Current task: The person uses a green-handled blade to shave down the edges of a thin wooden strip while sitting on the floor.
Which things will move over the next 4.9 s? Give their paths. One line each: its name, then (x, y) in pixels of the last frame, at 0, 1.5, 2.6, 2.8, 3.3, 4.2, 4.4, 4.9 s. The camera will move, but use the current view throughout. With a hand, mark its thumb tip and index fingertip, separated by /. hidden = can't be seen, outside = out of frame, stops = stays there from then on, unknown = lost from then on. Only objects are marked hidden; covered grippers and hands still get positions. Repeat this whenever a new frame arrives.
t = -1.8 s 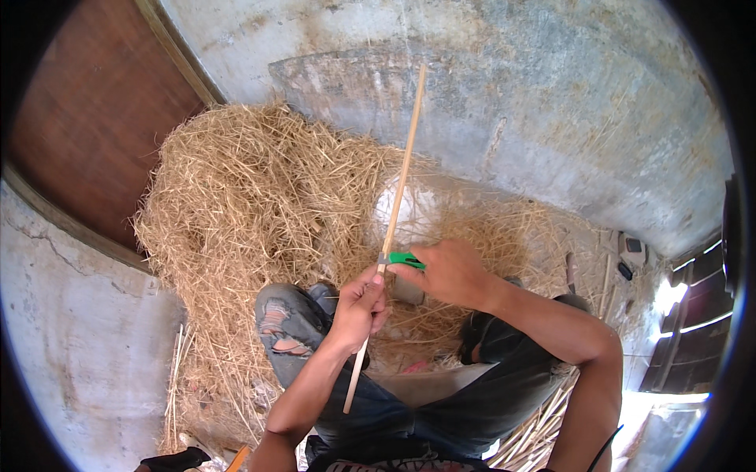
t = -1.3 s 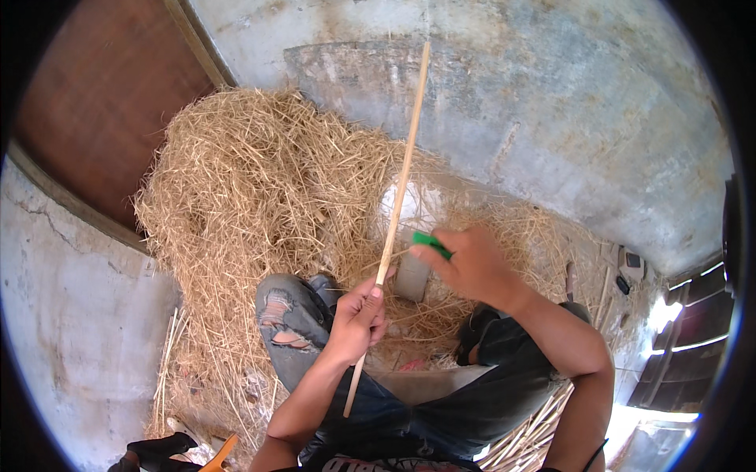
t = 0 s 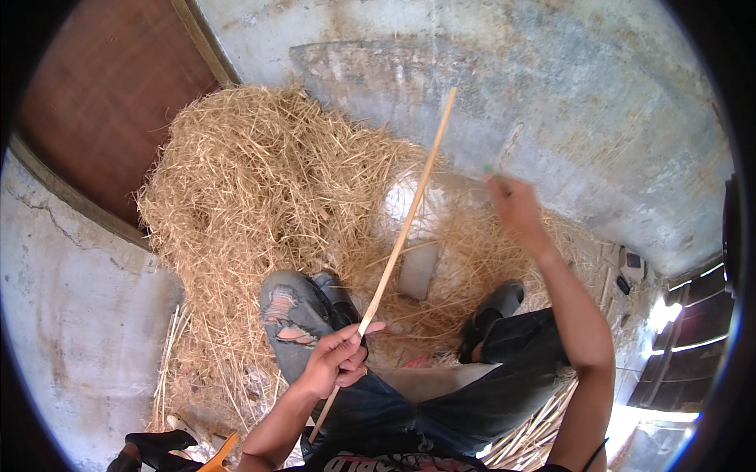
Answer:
thin wooden strip: (390, 265) (423, 308) (423, 280) (420, 271) (434, 246) (423, 241) (415, 235) (398, 265)
green-handled utility knife: (495, 176) (543, 157) (481, 204) (450, 239) (455, 233) (436, 266) (427, 276) (428, 255)
left hand: (355, 334)/(377, 325) (350, 388)/(369, 384) (371, 362)/(394, 350) (372, 352)/(402, 343) (395, 342)/(399, 315) (402, 323)/(400, 297) (398, 315)/(394, 290) (385, 327)/(379, 301)
right hand: (483, 179)/(491, 200) (536, 155)/(538, 184) (456, 207)/(455, 218) (423, 258)/(427, 266) (427, 253)/(426, 262) (422, 284)/(432, 278) (421, 289)/(440, 283) (425, 261)/(443, 258)

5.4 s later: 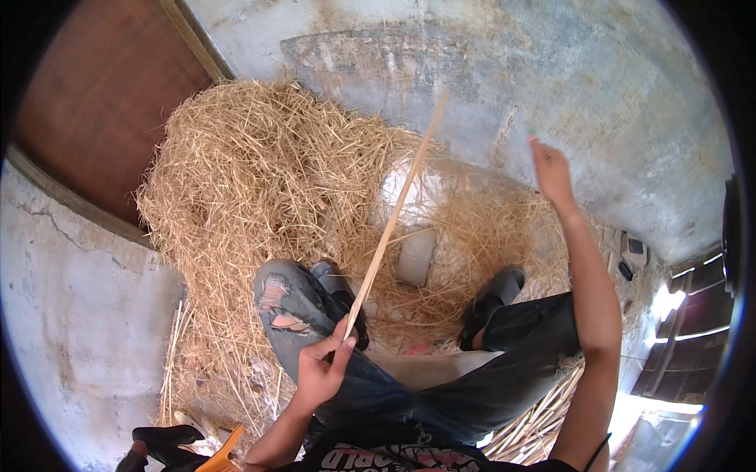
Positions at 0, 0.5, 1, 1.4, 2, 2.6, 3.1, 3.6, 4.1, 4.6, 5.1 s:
thin wooden strip: (374, 264) (389, 241) (390, 259) (394, 284) (378, 262) (394, 267) (385, 257) (397, 297) (380, 268) (384, 261) (395, 294)
green-handled utility knife: (535, 140) (415, 262) (445, 201) (506, 138) (464, 188) (442, 201) (396, 281) (495, 159) (442, 202) (401, 270) (476, 160)
left hand: (354, 343)/(351, 320) (374, 312)/(371, 289) (368, 331)/(365, 310) (358, 353)/(359, 331) (358, 332)/(354, 311) (377, 331)/(373, 311) (376, 324)/(378, 305) (366, 359)/(371, 336) (357, 344)/(361, 320) (367, 324)/(373, 299) (362, 363)/(372, 339)
right hand: (529, 140)/(532, 165) (409, 274)/(424, 267) (436, 213)/(452, 218) (503, 137)/(510, 162) (457, 192)/(463, 203) (433, 208)/(447, 220) (393, 290)/(408, 283) (487, 159)/(498, 184) (435, 206)/(445, 214) (395, 284)/(418, 275) (472, 158)/(488, 183)

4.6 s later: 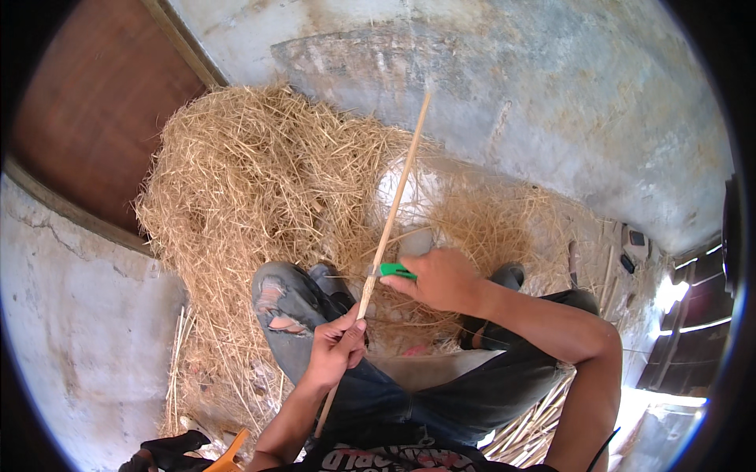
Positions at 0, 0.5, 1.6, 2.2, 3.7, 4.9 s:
thin wooden strip: (377, 262) (389, 295) (384, 269) (406, 302) (362, 286) (383, 259)
green-handled utility knife: (393, 270) (469, 157) (411, 245) (527, 135) (530, 136) (397, 278)
left hand: (361, 325)/(367, 300) (358, 363)/(367, 340) (367, 318)/(375, 295) (340, 376)/(349, 352) (326, 377)/(333, 355) (356, 324)/(377, 308)
right hand: (388, 284)/(412, 274) (464, 156)/(481, 180) (404, 259)/(423, 256) (526, 133)/(534, 161) (527, 137)/(529, 167) (394, 289)/(415, 283)

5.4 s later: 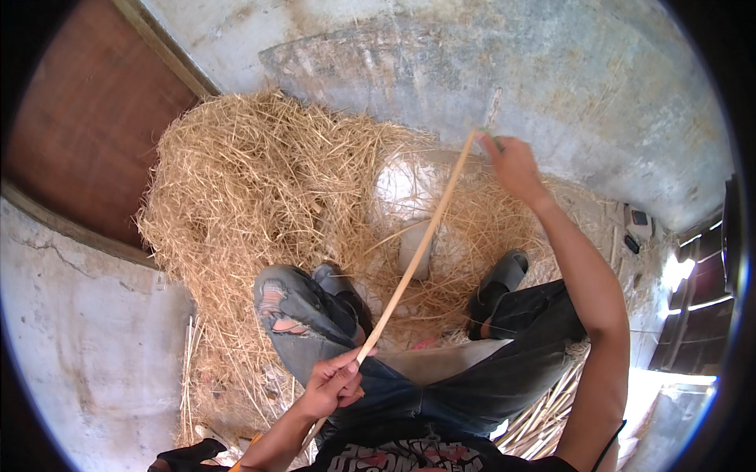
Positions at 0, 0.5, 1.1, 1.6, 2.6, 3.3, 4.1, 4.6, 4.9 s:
thin wooden strip: (399, 291) (350, 269) (387, 257) (415, 296) (409, 252) (396, 272) (375, 263) (396, 262) (396, 256)
green-handled utility knife: (494, 140) (450, 188) (405, 269) (533, 120) (414, 264) (445, 194) (442, 180) (418, 248) (414, 244)
left hand: (353, 363)/(375, 348) (339, 339)/(346, 304) (366, 324)/(374, 292) (349, 388)/(363, 359) (376, 330)/(386, 298) (371, 341)/(378, 310) (351, 339)/(355, 304) (374, 334)/(376, 298) (374, 334)/(376, 296)
right hand: (490, 134)/(503, 160) (441, 194)/(452, 200) (399, 283)/(421, 276) (527, 122)/(532, 152) (392, 284)/(410, 277) (437, 202)/(453, 211) (446, 186)/(449, 197) (417, 241)/(433, 249) (413, 253)/(429, 264)

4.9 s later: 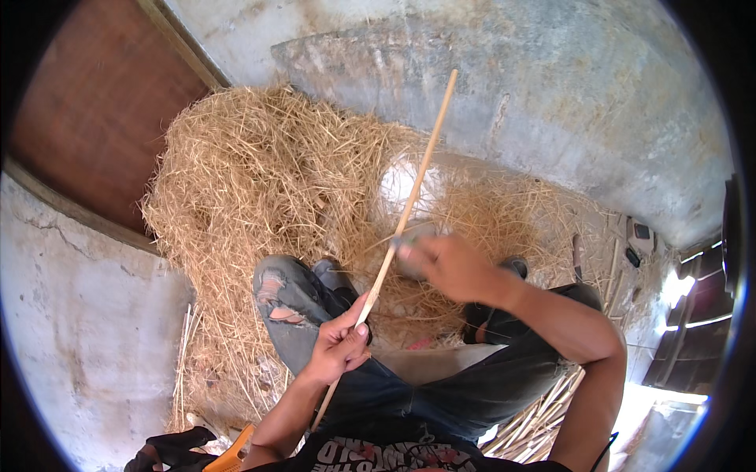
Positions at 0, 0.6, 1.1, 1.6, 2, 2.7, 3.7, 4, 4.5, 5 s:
thin wooden strip: (391, 253) (390, 254) (395, 247) (383, 255) (372, 285) (382, 251) (379, 270) (376, 293) (362, 306) (386, 302)
green-handled utility knife: (409, 242) (399, 257) (419, 243) (405, 247) (544, 119) (393, 268) (393, 272) (438, 201) (527, 136) (497, 148)
left hand: (366, 328)/(369, 292) (368, 329)/(369, 292) (374, 322)/(366, 290) (365, 320)/(362, 292) (335, 356)/(336, 332) (368, 321)/(364, 292) (361, 337)/(360, 310) (354, 352)/(354, 328) (331, 373)/(331, 352) (344, 370)/(346, 349)
right hand: (407, 250)/(423, 262) (400, 264)/(418, 272) (411, 251)/(424, 249) (401, 254)/(415, 244) (534, 117)/(540, 130) (390, 281)/(399, 264) (391, 278)/(400, 265) (431, 207)/(438, 206) (514, 128)/(511, 143) (477, 142)/(477, 158)

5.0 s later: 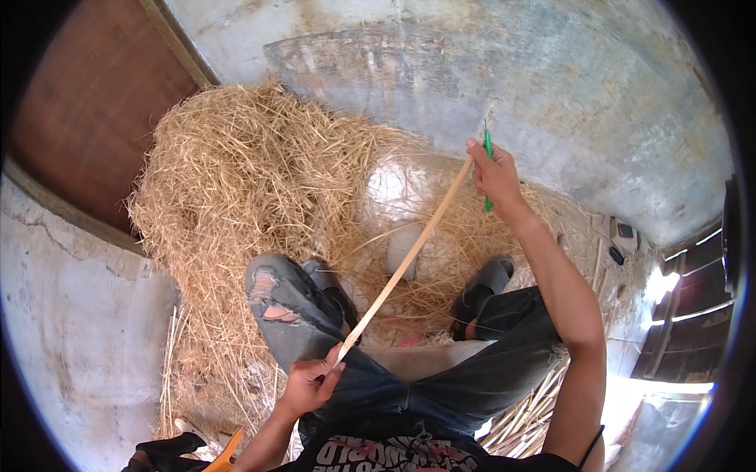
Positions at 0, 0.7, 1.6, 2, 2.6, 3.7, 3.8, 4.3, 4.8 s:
thin wooden strip: (383, 297) (388, 268) (398, 247) (397, 241) (379, 244) (355, 274) (352, 257) (376, 249) (396, 277)
green-handled utility knife: (488, 149) (425, 217) (413, 241) (412, 238) (389, 280) (526, 128) (487, 156) (389, 276) (485, 147)
left hand: (340, 368)/(342, 347) (361, 342)/(361, 319) (384, 317)/(382, 299) (384, 313)/(378, 295) (376, 302)/(372, 285) (339, 344)/(338, 329) (341, 331)/(340, 318) (372, 310)/(374, 294) (370, 339)/(376, 322)
right hand: (469, 143)/(468, 158) (399, 238)/(403, 234) (389, 258)/(400, 260) (390, 252)/(398, 258) (385, 292)/(403, 283) (522, 131)/(526, 153) (484, 158)/(490, 173) (385, 290)/(403, 278) (471, 151)/(482, 165)

